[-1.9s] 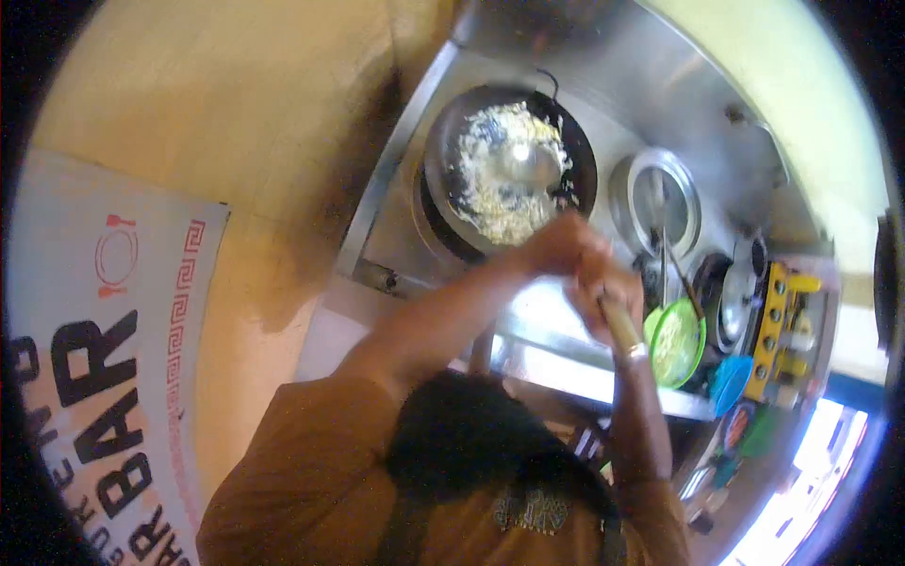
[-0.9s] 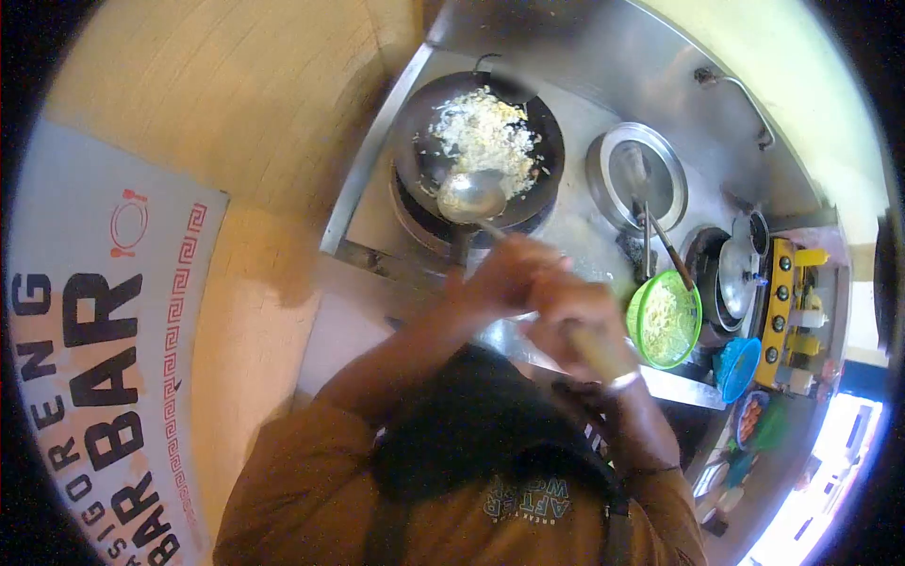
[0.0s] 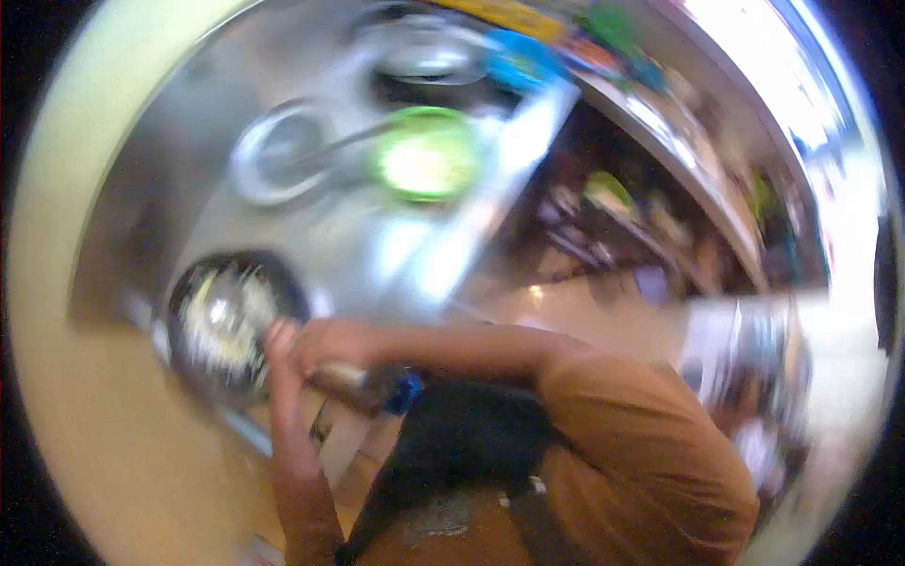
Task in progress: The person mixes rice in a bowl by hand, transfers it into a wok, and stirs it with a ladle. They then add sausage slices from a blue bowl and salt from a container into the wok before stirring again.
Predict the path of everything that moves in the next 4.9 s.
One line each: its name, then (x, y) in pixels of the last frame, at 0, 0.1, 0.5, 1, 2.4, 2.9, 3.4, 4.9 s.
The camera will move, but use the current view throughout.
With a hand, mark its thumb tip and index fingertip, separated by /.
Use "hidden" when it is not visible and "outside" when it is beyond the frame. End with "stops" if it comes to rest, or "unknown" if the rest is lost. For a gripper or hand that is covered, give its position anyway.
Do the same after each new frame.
left hand: (310, 336)/(300, 332) (327, 356)/(316, 335) (369, 349)/(376, 317) (668, 437)/(679, 428) (781, 450)/(783, 445) (700, 445)/(703, 435) (627, 475)/(620, 469) (763, 398)/(756, 386)
right hand: (327, 375)/(313, 368) (364, 370)/(341, 355) (553, 419)/(550, 418) (676, 514)/(674, 512) (659, 515)/(657, 516) (628, 502)/(626, 502) (637, 511)/(636, 511) (769, 434)/(763, 403)

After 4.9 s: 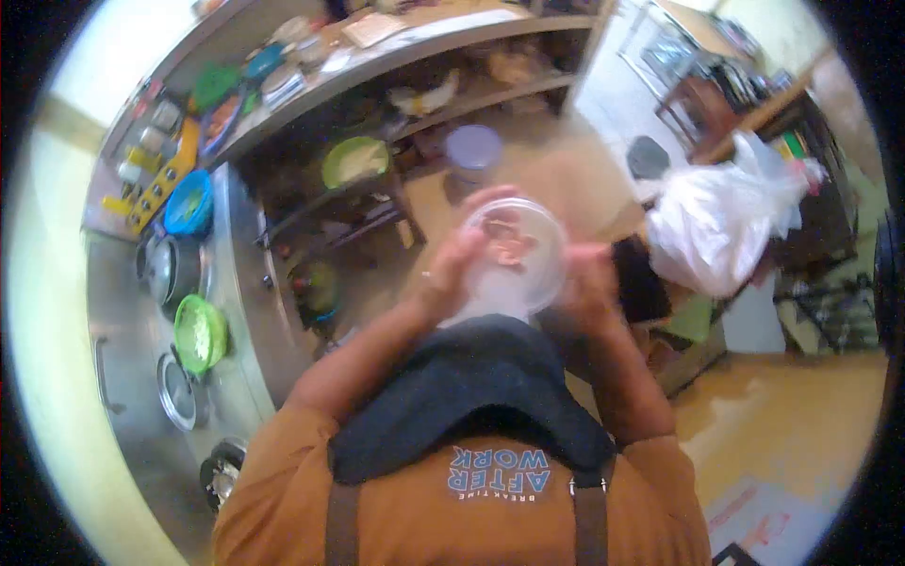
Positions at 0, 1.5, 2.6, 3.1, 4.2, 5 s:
clear round plastic tub: (511, 255) (314, 43) (284, 19) (255, 44) (457, 165) (672, 361)
pink sausage slices: (506, 242) (313, 48) hidden (262, 60) hidden hidden
left hand: (458, 213)/(492, 181) (286, 45)/(296, 46) (267, 86)/(261, 74) (263, 186)/(244, 189) (444, 153)/(461, 140) (682, 329)/(669, 324)
right hand: (600, 223)/(541, 180) (320, 30)/(321, 38) (286, 21)/(289, 2) (269, 48)/(245, 44) (468, 182)/(490, 156) (721, 371)/(722, 343)

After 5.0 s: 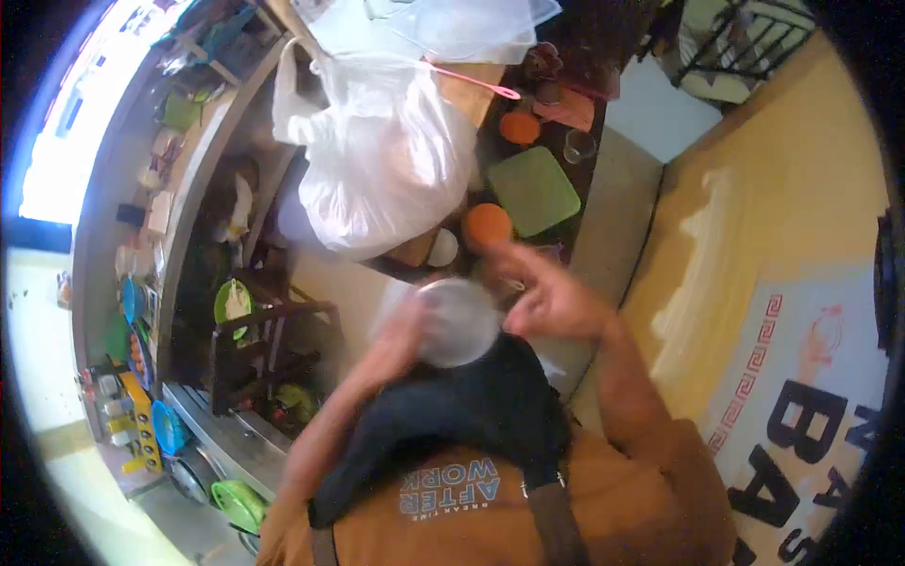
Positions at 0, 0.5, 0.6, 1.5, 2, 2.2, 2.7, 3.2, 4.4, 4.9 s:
white plastic bag: (385, 158) (375, 151) (372, 151) (394, 165) (418, 161) (413, 164) (398, 144) (398, 144) (398, 144) hidden
left hand: (414, 297)/(436, 281) (316, 126)/(289, 90) (304, 155)/(302, 131) (250, 143)/(243, 131) (261, 114)/(254, 106) (252, 122)/(245, 115) (180, 276)/(154, 251) (194, 386)/(187, 378) (195, 379)/(195, 379) (197, 383)/(198, 384)
right hand: (524, 289)/(506, 252) (557, 175)/(557, 165) (560, 171)/(565, 163) (413, 115)/(419, 114) (421, 90)/(429, 93) (419, 84)/(425, 89) (465, 54)/(466, 63) (481, 36)/(483, 47) (112, 142)/(108, 144) (106, 290)/(110, 289)

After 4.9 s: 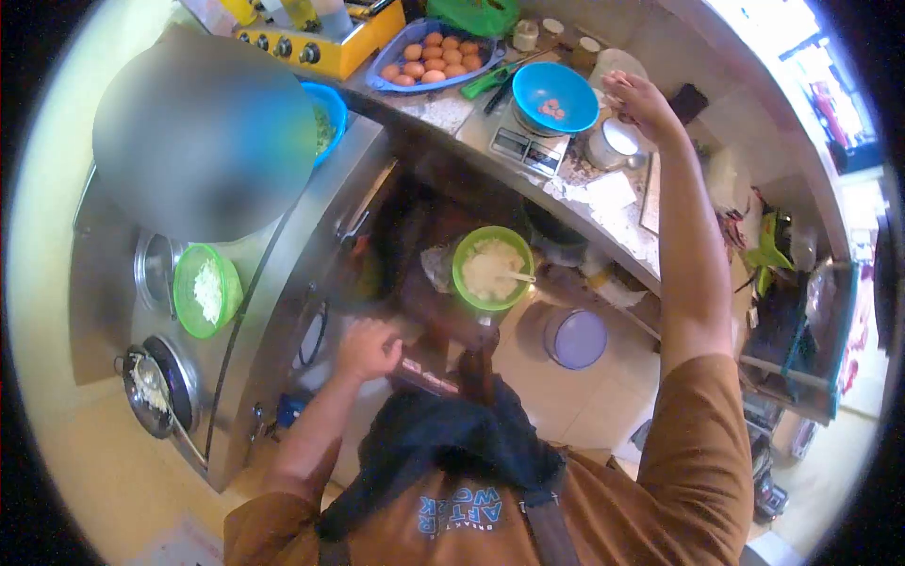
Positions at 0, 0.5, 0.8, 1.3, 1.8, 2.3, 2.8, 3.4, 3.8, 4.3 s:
right hand: (608, 77)/(602, 77) (575, 58)/(572, 59) (573, 47)/(572, 51) (562, 60)/(571, 61) (614, 52)/(610, 56) (667, 202)/(662, 210) (563, 101)/(566, 102) (538, 97)/(530, 95) (561, 86)/(560, 87) (765, 383)/(769, 356)

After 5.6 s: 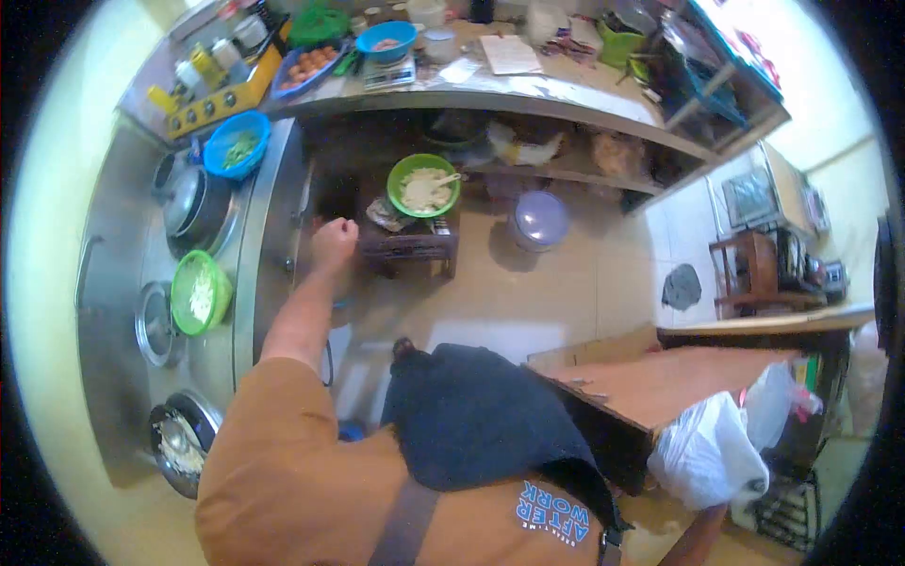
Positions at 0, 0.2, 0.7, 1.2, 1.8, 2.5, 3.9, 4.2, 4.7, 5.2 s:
left hand: (352, 217)/(346, 226) (350, 217)/(345, 224) (312, 255)/(310, 250) (346, 388)/(345, 383) (327, 338)/(327, 337) (325, 315)/(325, 317) (369, 415)/(368, 413) (356, 463)/(357, 462) (305, 455)/(309, 449) (296, 474)/(293, 470)
right hand: (715, 467)/(719, 462) (715, 476)/(720, 472) (733, 465)/(739, 462) (483, 107)/(496, 98) (372, 34)/(376, 30) (380, 37)/(385, 38) (739, 410)/(745, 398) (418, 433)/(429, 380) (220, 466)/(224, 457) (178, 412)/(168, 421)

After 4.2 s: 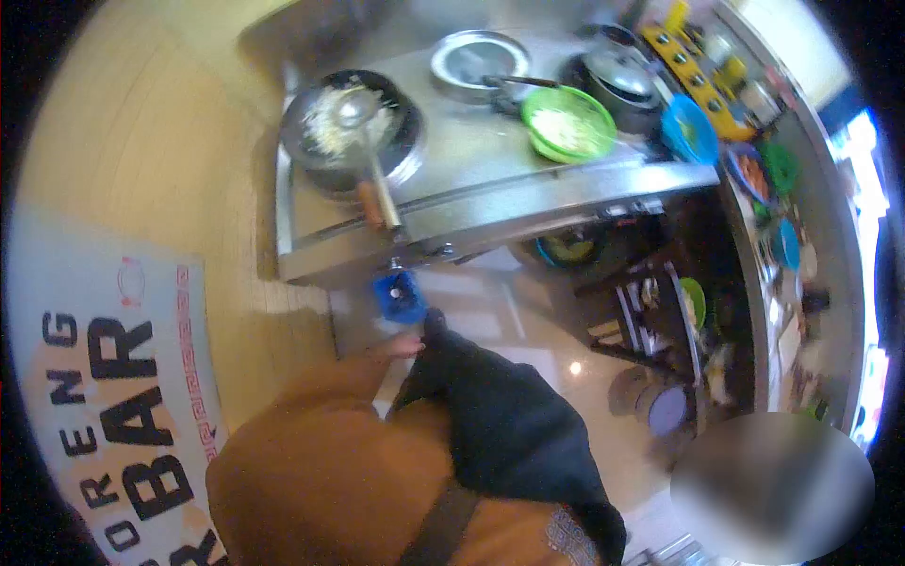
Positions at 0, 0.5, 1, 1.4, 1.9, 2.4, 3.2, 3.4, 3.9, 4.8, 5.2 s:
long-handled metal ladle: (375, 170) (369, 152) (377, 123) (384, 136) (407, 91) (374, 120) (390, 120) (377, 135) (378, 103) (378, 121) (366, 128)
black wok with wooden handle: (344, 122) (344, 122) (344, 122) (342, 123) (344, 123) (340, 123) (335, 135) (327, 141) (337, 126) stops
left hand: (426, 343)/(423, 342) (404, 280)/(410, 281) (374, 275)/(379, 270) (389, 194)/(397, 202) (386, 180)/(387, 187) (368, 184)/(373, 187) (339, 181)/(339, 192) (336, 198)/(335, 210) (351, 185)/(349, 193) (363, 195)/(365, 196) (362, 193)/(364, 197)
right hand: (722, 490)/(731, 471) (378, 193)/(387, 194) (439, 126)/(412, 109) (441, 143)/(415, 125) (473, 83)/(441, 74) (398, 124)/(402, 121) (456, 126)/(431, 111) (450, 129)/(419, 112) (439, 89)/(406, 85) (392, 123)/(396, 123) (400, 139)/(394, 121)

